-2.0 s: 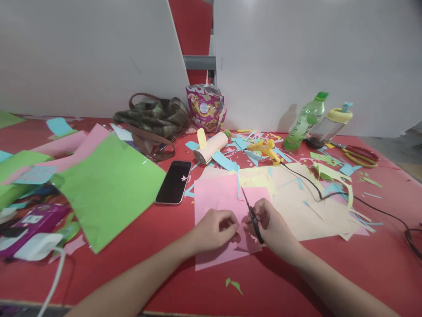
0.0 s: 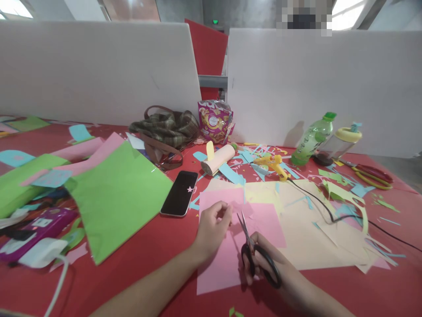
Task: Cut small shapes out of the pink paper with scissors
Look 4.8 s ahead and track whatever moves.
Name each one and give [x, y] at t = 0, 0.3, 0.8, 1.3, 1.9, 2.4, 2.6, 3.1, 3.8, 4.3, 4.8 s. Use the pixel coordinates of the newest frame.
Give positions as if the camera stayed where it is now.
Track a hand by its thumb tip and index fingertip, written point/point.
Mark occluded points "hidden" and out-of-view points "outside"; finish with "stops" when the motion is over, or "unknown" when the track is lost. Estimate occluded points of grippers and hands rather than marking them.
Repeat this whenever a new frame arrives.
black-handled scissors: [250, 244] [250, 242] [249, 244] [248, 244] [249, 244] [251, 246] [261, 238] [269, 234] [272, 233] [268, 231] [259, 234]
small pink paper piece: [235, 211] [238, 217] [240, 221] [241, 222] [241, 220] [240, 218] [241, 223] [253, 247] [255, 244] [253, 243] [244, 200]
left hand: [212, 208]/[208, 222] [214, 216]/[210, 231] [216, 221]/[210, 236] [216, 222]/[211, 237] [216, 219]/[211, 232] [214, 218]/[209, 227] [218, 223]/[212, 232] [228, 249]/[225, 261] [229, 247]/[231, 263] [227, 239]/[222, 255] [219, 201]/[212, 215]
right hand: [230, 251]/[233, 262] [232, 253]/[234, 259] [230, 255]/[231, 261] [229, 257]/[231, 264] [227, 256]/[234, 264] [223, 262]/[238, 259] [230, 249]/[246, 248] [232, 245]/[249, 239] [233, 243]/[252, 236] [237, 237]/[248, 236] [244, 253]/[236, 245]

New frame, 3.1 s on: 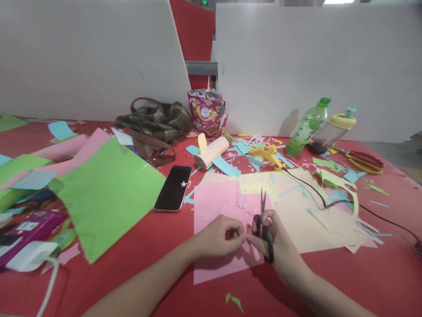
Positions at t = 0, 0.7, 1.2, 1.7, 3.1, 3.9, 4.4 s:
black-handled scissors: [262, 223] [265, 222] [261, 219] [252, 223] stops
small pink paper piece: [247, 236] [248, 233] [247, 232] [237, 191] [248, 203] stops
left hand: [222, 239]/[220, 251] [223, 237]/[226, 251] [221, 229]/[217, 245] [212, 193]/[205, 207] [224, 202]/[215, 216] [224, 200]/[221, 215] [225, 199]/[221, 214]
right hand: [225, 235]/[243, 228] [227, 233]/[246, 225] [231, 227]/[242, 225] [237, 242]/[230, 235] [249, 249]/[231, 235] [249, 241]/[236, 235] [245, 247]/[234, 232]

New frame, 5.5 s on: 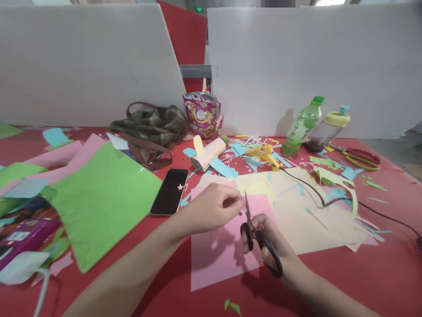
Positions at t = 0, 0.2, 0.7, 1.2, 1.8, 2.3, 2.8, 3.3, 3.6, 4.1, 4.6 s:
black-handled scissors: [251, 225] [251, 226] [251, 225] [254, 223] [258, 222] [257, 221] [260, 222] stops
small pink paper piece: [243, 203] [243, 203] [244, 203] [247, 203] [252, 206] [252, 206] [254, 208] [256, 210] stops
left hand: [218, 205]/[209, 216] [217, 207]/[209, 216] [218, 208]/[210, 218] [223, 204]/[214, 218] [227, 203]/[222, 219] [228, 203]/[220, 219] [233, 206]/[230, 227] [233, 207]/[230, 229] [235, 209]/[233, 231] [233, 207]/[227, 227] [232, 211]/[229, 231]
right hand: [241, 253]/[235, 236] [242, 254]/[235, 237] [239, 256]/[234, 236] [239, 248]/[234, 230] [247, 238]/[239, 234] [245, 237]/[237, 233] [244, 238]/[238, 234] [245, 238]/[238, 233] [243, 238]/[236, 234] [238, 236]/[233, 236] [242, 233]/[235, 234]

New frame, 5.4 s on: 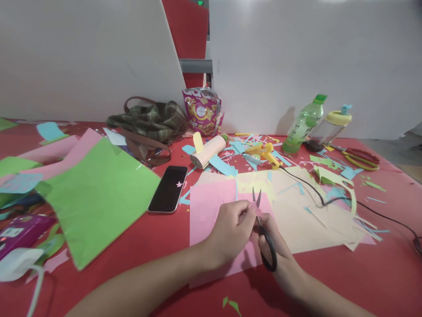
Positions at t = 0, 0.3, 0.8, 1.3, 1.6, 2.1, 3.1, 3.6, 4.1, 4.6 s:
black-handled scissors: [258, 222] [258, 222] [266, 211] [271, 212] [272, 212] [275, 209] [254, 225] stops
small pink paper piece: [256, 210] [256, 210] [256, 220] [255, 227] [254, 226] [257, 220] [246, 203] stops
left hand: [233, 207]/[227, 228] [232, 205]/[225, 226] [228, 218]/[221, 231] [226, 232]/[220, 245] [225, 222]/[221, 234] [235, 221]/[229, 237] [220, 202]/[211, 218] [220, 205]/[211, 217] stops
right hand: [240, 233]/[232, 232] [237, 232]/[232, 234] [241, 222]/[246, 222] [232, 229]/[244, 218] [233, 228]/[247, 218] [236, 222]/[250, 216] [241, 251]/[230, 230] [239, 252]/[230, 231] [244, 252]/[230, 232] [242, 249]/[231, 233]

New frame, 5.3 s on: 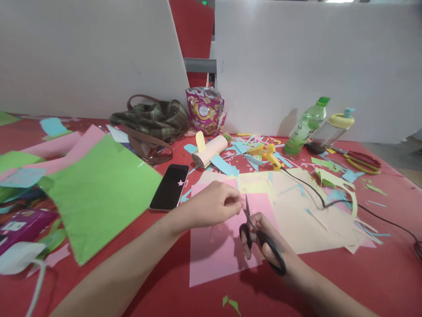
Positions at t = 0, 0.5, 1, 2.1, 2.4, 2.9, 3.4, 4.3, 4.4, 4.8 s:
black-handled scissors: [251, 225] [251, 226] [251, 225] [253, 224] [255, 222] [258, 220] [259, 221] [257, 222] [257, 222] [259, 218]
small pink paper piece: [243, 203] [243, 203] [243, 202] [247, 203] [250, 204] [253, 204] stops
left hand: [217, 206]/[212, 217] [217, 205]/[210, 216] [220, 204]/[214, 216] [224, 205]/[219, 218] [227, 204]/[224, 219] [230, 203]/[232, 218] [232, 203]/[233, 221] [235, 202]/[229, 223] [235, 203]/[229, 223] [234, 202]/[226, 220]
right hand: [244, 250]/[231, 235] [242, 246]/[233, 236] [240, 246]/[233, 235] [246, 246]/[238, 235] [247, 243]/[237, 233] [249, 238]/[241, 233] [246, 235]/[239, 232] [237, 232]/[239, 235] [237, 234]/[239, 235] [237, 228]/[240, 230]

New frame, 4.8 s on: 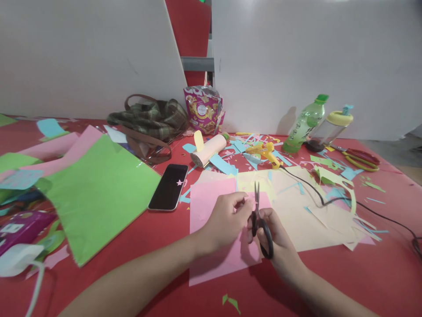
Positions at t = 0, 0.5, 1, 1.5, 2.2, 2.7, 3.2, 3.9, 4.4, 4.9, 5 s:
black-handled scissors: [258, 217] [275, 207] [270, 212] [273, 210] [262, 212] [253, 222] stops
small pink paper piece: [253, 203] [257, 218] [253, 225] [250, 218] [251, 214] [244, 194] [245, 198] stops
left hand: [232, 201]/[225, 219] [232, 220]/[222, 230] [224, 228]/[216, 234] [224, 214]/[220, 224] [228, 212]/[218, 222] [221, 195]/[216, 208] [223, 201]/[217, 213] [225, 201]/[216, 213] stops
right hand: [236, 227]/[239, 228] [237, 220]/[249, 215] [230, 231]/[246, 221] [234, 223]/[250, 217] [231, 225]/[245, 217] [239, 245]/[233, 231] [240, 242]/[233, 230] [242, 241]/[234, 233] stops

